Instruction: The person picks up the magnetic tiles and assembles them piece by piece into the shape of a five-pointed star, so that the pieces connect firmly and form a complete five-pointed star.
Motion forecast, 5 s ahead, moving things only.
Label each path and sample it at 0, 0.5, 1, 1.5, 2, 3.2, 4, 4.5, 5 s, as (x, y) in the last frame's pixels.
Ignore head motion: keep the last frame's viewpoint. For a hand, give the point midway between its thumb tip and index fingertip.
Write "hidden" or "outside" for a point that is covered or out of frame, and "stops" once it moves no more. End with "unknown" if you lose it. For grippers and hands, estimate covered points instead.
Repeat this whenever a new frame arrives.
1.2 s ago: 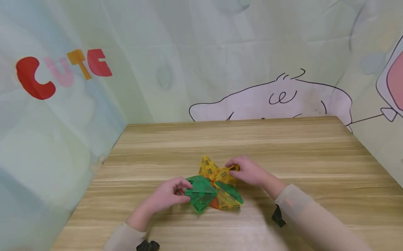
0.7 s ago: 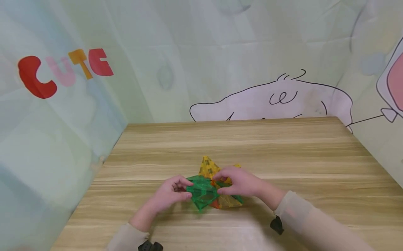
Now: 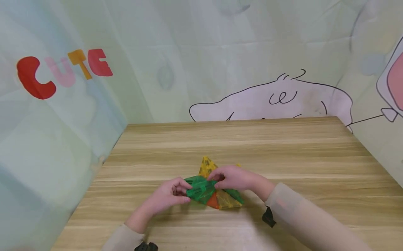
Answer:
left hand: (184, 193) (184, 203) (187, 209) (188, 197) (185, 175) (174, 157) (166, 157) (165, 154) (167, 153)
right hand: (203, 183) (200, 186) (201, 186) (203, 180) (218, 171) (269, 159) (284, 157) (283, 153) (282, 153)

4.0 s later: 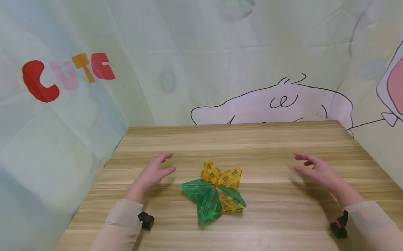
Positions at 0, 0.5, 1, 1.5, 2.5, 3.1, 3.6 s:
green and yellow magnetic tile star: (215, 191) (215, 191) (215, 191) (215, 191) (216, 188) (227, 187) (231, 187)
left hand: (168, 160) (166, 157) (169, 156) (178, 165) (187, 180) (197, 176) (200, 177)
right hand: (285, 160) (285, 156) (283, 156) (270, 160) (233, 172) (246, 172) (250, 172)

